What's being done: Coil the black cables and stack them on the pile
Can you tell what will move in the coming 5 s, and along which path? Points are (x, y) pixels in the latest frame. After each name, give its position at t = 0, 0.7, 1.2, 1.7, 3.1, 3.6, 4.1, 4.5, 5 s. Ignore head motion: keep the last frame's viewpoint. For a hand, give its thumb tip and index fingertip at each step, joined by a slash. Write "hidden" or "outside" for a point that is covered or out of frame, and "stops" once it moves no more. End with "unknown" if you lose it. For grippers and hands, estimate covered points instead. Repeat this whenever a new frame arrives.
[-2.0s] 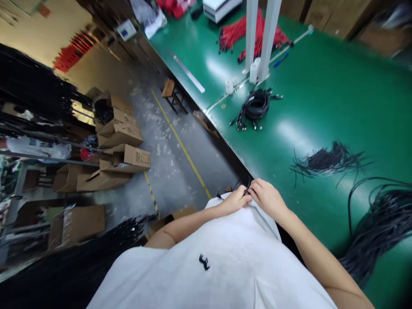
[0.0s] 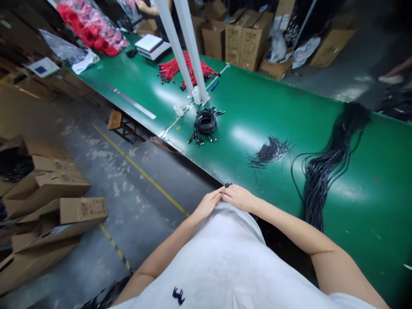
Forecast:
black cable: (227, 186) (222, 197) (221, 180) (220, 166) (222, 174) (205, 170) (230, 179) (237, 176) (230, 164)
left hand: (224, 193)/(227, 190) (226, 189)/(229, 195) (228, 191)/(232, 194) (223, 181)/(227, 173) (226, 177)/(225, 171) (215, 170)/(216, 168) (212, 170)/(221, 179) (222, 175)/(229, 175) (220, 157)/(224, 160)
right hand: (222, 199)/(223, 199) (226, 193)/(226, 192) (232, 192)/(233, 193) (224, 174)/(227, 179) (220, 170)/(223, 173) (212, 175)/(220, 181) (248, 175)/(244, 172) (245, 170)/(242, 170) (229, 181)/(227, 179)

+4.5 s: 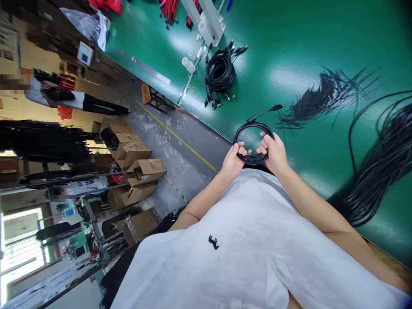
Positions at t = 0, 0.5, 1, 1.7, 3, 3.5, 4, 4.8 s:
black cable: (253, 142) (245, 127) (228, 118) (225, 118) (225, 91) (222, 87) (226, 67) (217, 69)
left hand: (236, 142)/(243, 143) (234, 121)/(240, 123) (226, 114)/(228, 115) (233, 120)/(235, 123) (217, 77)/(223, 81) (212, 82)/(217, 79) (213, 66)/(219, 63) (217, 84)/(217, 77)
right hand: (263, 135)/(262, 135) (243, 148)/(244, 145) (235, 135)/(236, 142) (235, 137)/(239, 147) (235, 82)/(240, 83) (235, 75)/(236, 78) (229, 62)/(235, 63) (228, 119)/(226, 116)

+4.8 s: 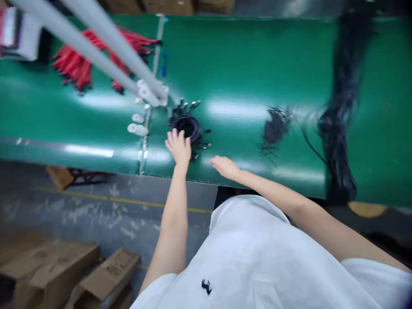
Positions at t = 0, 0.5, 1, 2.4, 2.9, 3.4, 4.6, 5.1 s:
black cable: hidden hidden hidden outside (311, 227) (287, 253) (246, 235) (308, 275)
left hand: (188, 141)/(184, 134) (269, 192)/(270, 189) (308, 218)/(308, 214) (304, 255)/(297, 255) (205, 236)/(205, 243) (274, 261)/(266, 254) (230, 245)/(247, 236) (320, 291)/(313, 288)
right hand: (215, 168)/(210, 165) (335, 194)/(340, 193) (340, 192)/(336, 194) unknown

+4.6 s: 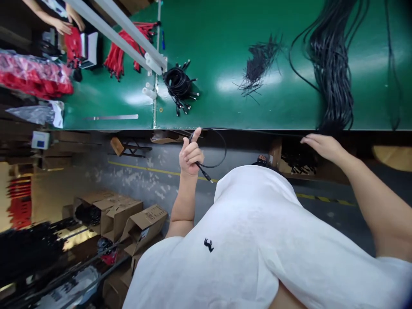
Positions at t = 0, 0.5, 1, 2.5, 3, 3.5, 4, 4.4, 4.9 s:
black cable: (211, 148) (249, 161) (216, 141) (217, 150) (243, 159) (229, 150) (230, 155) (225, 149) (227, 165)
left hand: (185, 136)/(197, 129) (249, 162)/(253, 171) (214, 137)/(221, 132) (224, 143)/(230, 145) (231, 152)/(243, 155) (240, 151)/(244, 151) (212, 144)/(223, 137) (240, 153)/(244, 152) (214, 154)/(229, 149)
right hand: (299, 141)/(298, 146) (261, 145)/(260, 148) (294, 169)/(291, 171) (268, 183)/(269, 185) (290, 135)/(287, 142) (273, 178)/(273, 181) (303, 127)/(301, 133) (273, 175)/(270, 174) (303, 135)/(305, 138)

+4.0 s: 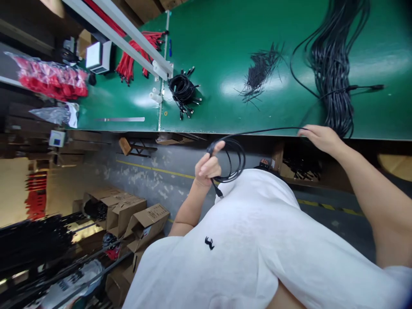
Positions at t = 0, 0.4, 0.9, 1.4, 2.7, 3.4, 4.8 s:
black cable: (228, 160) (222, 154) (225, 170) (217, 156) (212, 162) (216, 153) (221, 144)
left hand: (210, 149)/(220, 143) (235, 159)/(241, 158) (211, 159)/(226, 154) (230, 156)/(235, 158) (207, 154)/(207, 167) (201, 145)/(206, 155) (218, 148)/(220, 145)
right hand: (301, 135)/(299, 140) (267, 182)/(265, 180) (301, 142)/(303, 145) (272, 174)/(268, 178) (228, 156)/(233, 146) (236, 135)/(239, 135) (219, 150)/(222, 153)

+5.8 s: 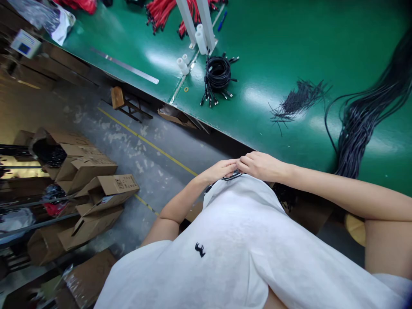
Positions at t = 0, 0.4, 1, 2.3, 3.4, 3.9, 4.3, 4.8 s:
black cable: (232, 174) (239, 170) (240, 136) (273, 126) (240, 48) (221, 64) (236, 61) (248, 72)
left hand: (242, 164)/(240, 172) (247, 163)/(245, 165) (244, 142)/(241, 138) (262, 151)/(260, 143) (222, 80)/(229, 83) (209, 75)/(212, 73) (221, 82)/(225, 75) (282, 199)/(291, 190)
right hand: (239, 167)/(242, 167) (245, 162)/(248, 165) (244, 139)/(244, 140) (253, 150)/(252, 154) (275, 147)/(273, 153) (257, 152)/(253, 157) (296, 187)/(294, 190) (302, 194)/(299, 198)

